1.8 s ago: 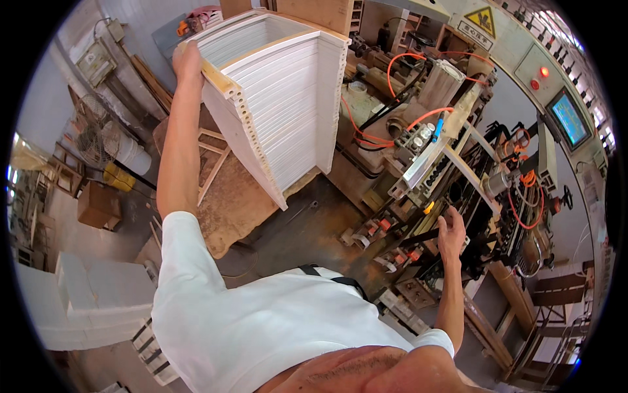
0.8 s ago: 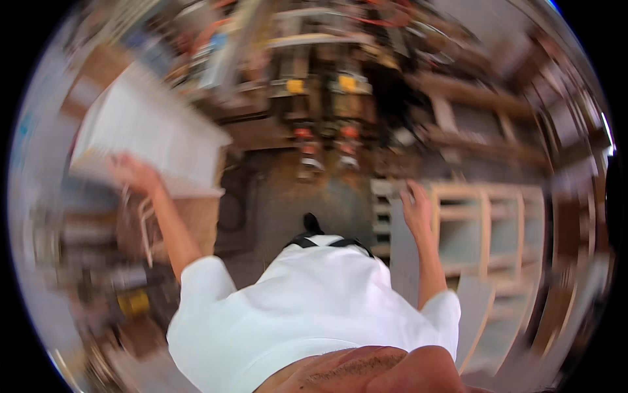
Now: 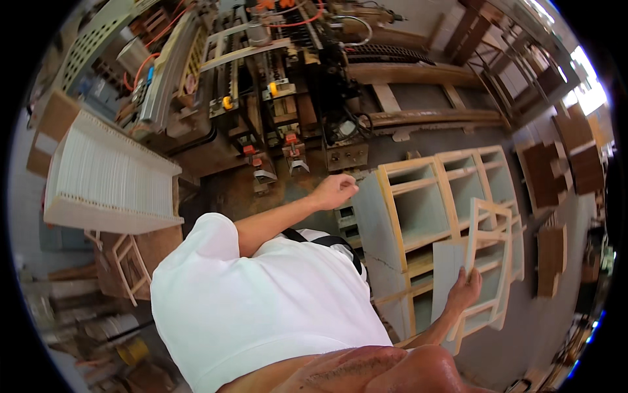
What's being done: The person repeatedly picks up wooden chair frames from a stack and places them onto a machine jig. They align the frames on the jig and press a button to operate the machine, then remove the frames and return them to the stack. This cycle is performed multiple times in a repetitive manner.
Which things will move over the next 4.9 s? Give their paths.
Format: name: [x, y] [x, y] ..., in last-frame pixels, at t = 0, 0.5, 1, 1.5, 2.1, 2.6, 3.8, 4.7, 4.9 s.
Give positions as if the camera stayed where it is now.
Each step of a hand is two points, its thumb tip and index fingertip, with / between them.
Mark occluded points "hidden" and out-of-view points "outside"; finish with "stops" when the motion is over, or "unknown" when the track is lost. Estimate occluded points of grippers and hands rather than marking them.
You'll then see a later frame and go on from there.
wooden chair frame: [245, 41] [245, 41] [245, 41] [245, 41] [245, 41] [245, 41] hidden [238, 104] [238, 121]
wooden chair frame: [485, 270] [307, 111] [242, 82] [235, 80] [238, 76] [236, 71] [231, 47] stops
left hand: [356, 188]/[355, 185] [280, 132]/[293, 128] [223, 107]/[232, 103] [214, 106]/[222, 103] [215, 105]/[222, 101] [214, 98]/[220, 95] [224, 66]/[237, 69] [239, 124]/[248, 119] [237, 157]/[246, 152]
right hand: [463, 270]/[472, 268] [327, 156]/[326, 141] [265, 110]/[262, 99] [253, 107]/[250, 96] [254, 102]/[250, 93] [255, 93]/[252, 84] [245, 53]/[244, 52] [244, 57]/[242, 55] [243, 58]/[237, 56]

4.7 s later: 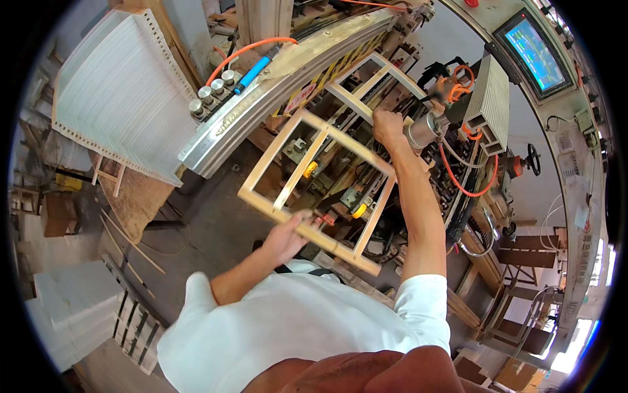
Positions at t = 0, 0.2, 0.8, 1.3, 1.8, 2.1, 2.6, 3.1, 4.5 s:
wooden chair frame: [319, 192] [299, 215] [244, 240] [245, 238] [234, 236] [206, 237] [92, 250] [77, 69] [64, 93]
left hand: [299, 213]/[311, 212] [265, 243]/[276, 243] [222, 235]/[223, 235] [233, 235]/[234, 236] [232, 237]/[234, 237] [217, 250]/[218, 245] [79, 304]/[77, 283] unknown
right hand: [381, 125]/[382, 121] [380, 123]/[378, 114] [382, 122]/[382, 112] [383, 123]/[386, 114] [386, 122]/[385, 108] [387, 124]/[388, 104] [387, 122]/[390, 104] [363, 112]/[374, 91] [335, 348]/[348, 346]

